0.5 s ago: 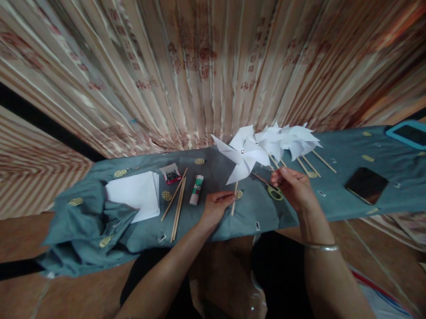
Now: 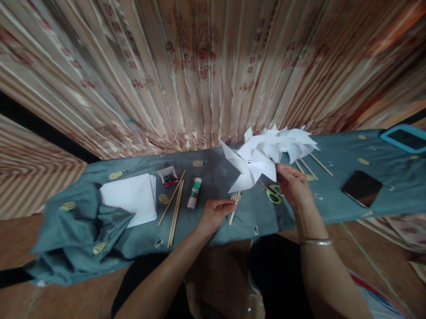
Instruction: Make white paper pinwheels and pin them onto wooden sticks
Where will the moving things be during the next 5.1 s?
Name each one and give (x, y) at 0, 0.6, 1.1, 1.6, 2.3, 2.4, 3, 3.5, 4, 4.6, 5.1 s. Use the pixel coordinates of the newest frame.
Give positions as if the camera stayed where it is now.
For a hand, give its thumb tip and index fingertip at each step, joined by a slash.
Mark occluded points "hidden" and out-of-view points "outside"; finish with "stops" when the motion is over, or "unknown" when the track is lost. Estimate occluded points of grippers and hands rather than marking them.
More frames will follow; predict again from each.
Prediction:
white paper pinwheel on a wooden stick: (248, 165) (243, 162) (240, 161) (239, 161) (239, 161) (239, 161) (240, 161) (241, 161) (243, 162) (242, 161) (248, 164)
right hand: (277, 167)/(276, 167) (269, 171)/(268, 172) (262, 174)/(261, 175) (257, 176)/(255, 180) (257, 174)/(255, 181) (256, 175)/(255, 181) (254, 178)/(252, 181) (255, 178)/(253, 182) (250, 182)/(248, 184) (274, 170)/(273, 173) (270, 169)/(272, 165)

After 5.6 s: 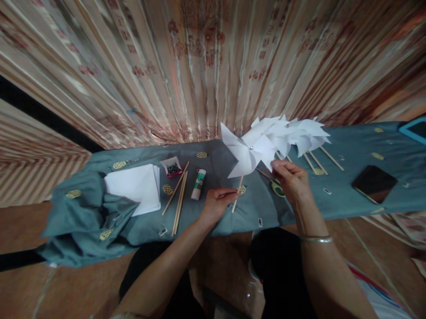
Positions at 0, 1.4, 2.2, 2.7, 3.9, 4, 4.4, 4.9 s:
white paper pinwheel on a wooden stick: (250, 153) (246, 151) (246, 152) (237, 148) (258, 138) (257, 140) (254, 141) (248, 146)
left hand: (243, 195)/(238, 192) (241, 193)/(238, 190) (243, 193)/(239, 191) (239, 189)/(236, 186) (242, 195)/(242, 192) (242, 195)/(242, 192) (242, 196)/(243, 193) (228, 201)/(231, 197)
right hand: (272, 164)/(273, 164) (251, 174)/(253, 182) (240, 176)/(241, 183) (228, 182)/(231, 188) (267, 163)/(267, 169) (266, 164)/(267, 170) (266, 163)/(268, 169) (241, 173)/(241, 169)

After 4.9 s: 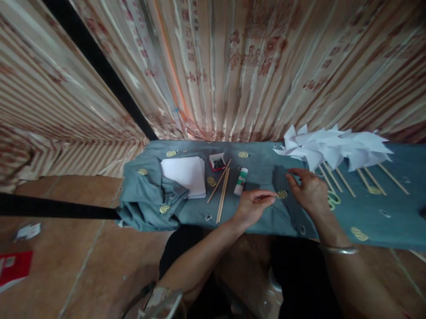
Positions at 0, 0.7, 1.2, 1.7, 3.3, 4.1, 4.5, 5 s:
square sheet of white paper: (186, 175) (186, 175) (186, 175) (186, 176) (215, 192) (275, 190) (271, 195) (268, 191)
green and white glue stick: (241, 181) (241, 181) (241, 181) (241, 181) (241, 181) (228, 169) stops
left hand: (277, 199)/(279, 196) (267, 208)/(265, 215) (285, 226)/(284, 222) (294, 247)/(290, 229) (274, 217)/(274, 198) (254, 203)/(254, 179) (258, 208)/(264, 207) (258, 207)/(261, 187)
right hand: (288, 175)/(286, 172) (268, 213)/(258, 212) (216, 261)/(217, 273) (204, 198)/(200, 187) (248, 200)/(241, 201) (281, 216)/(276, 218) (291, 217)/(286, 213) (278, 191)/(274, 189)

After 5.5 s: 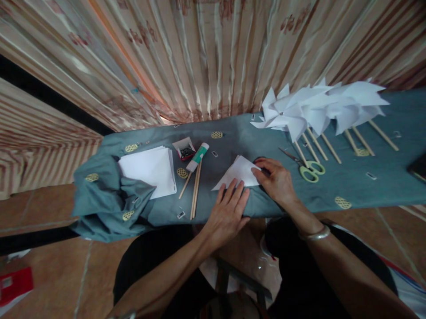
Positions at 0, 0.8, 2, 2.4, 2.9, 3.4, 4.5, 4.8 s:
square sheet of white paper: (239, 174) (238, 174) (243, 173) (243, 173) (243, 173) (239, 174) (262, 170) (255, 175)
left hand: (247, 217)/(248, 191) (248, 219)/(246, 191) (246, 218)/(246, 191) (246, 216)/(246, 191) (245, 214)/(247, 191) (244, 215)/(246, 192) (256, 199)/(257, 173) (251, 200)/(262, 184)
right hand: (253, 168)/(251, 169) (251, 167)/(249, 167) (262, 183)/(268, 164) (277, 181)/(279, 165) (278, 181)/(274, 167) (264, 174)/(260, 167) (276, 185)/(273, 184) (264, 195)/(258, 190)

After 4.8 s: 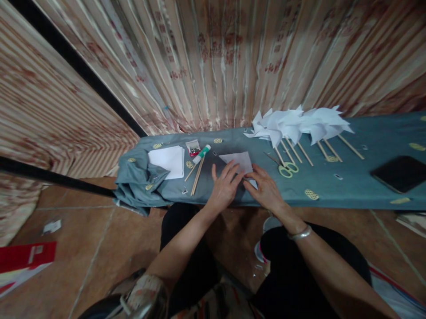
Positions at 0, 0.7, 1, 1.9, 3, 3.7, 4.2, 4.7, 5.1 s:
square sheet of white paper: (240, 166) (238, 175) (239, 178) (235, 177) (232, 174) stops
left hand: (235, 183)/(245, 173) (229, 186)/(236, 181) (230, 189)/(236, 186) (229, 192)/(231, 187) (241, 202)/(240, 180) stops
right hand: (245, 181)/(243, 178) (256, 184)/(246, 180) (259, 187)/(246, 176) (252, 186)/(249, 187) (245, 174)/(244, 171) (244, 172)/(244, 171) (244, 172)/(244, 171) (243, 175)/(245, 169) (243, 180)/(246, 169)

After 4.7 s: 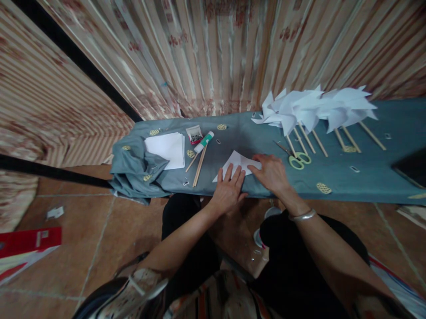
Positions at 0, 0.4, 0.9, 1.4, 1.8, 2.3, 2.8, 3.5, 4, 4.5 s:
square sheet of white paper: (236, 164) (238, 164) (239, 165) (240, 165) (239, 165) (238, 167) (238, 167) (240, 167) (240, 165) (242, 156)
left hand: (246, 194)/(244, 172) (245, 195)/(244, 172) (244, 195)/(244, 173) (244, 195)/(244, 173) (242, 196)/(243, 173) (225, 204)/(226, 182) (218, 206)/(216, 185) (222, 202)/(224, 184) (231, 179)/(225, 152) (232, 166)/(234, 150)
right hand: (249, 165)/(251, 159) (249, 171)/(252, 159) (254, 172)/(259, 156) (272, 170)/(270, 155) (255, 181)/(246, 175) (255, 181)/(246, 175) (255, 180)/(247, 175) (274, 174)/(266, 173) (251, 166)/(251, 150) (256, 160)/(252, 160)

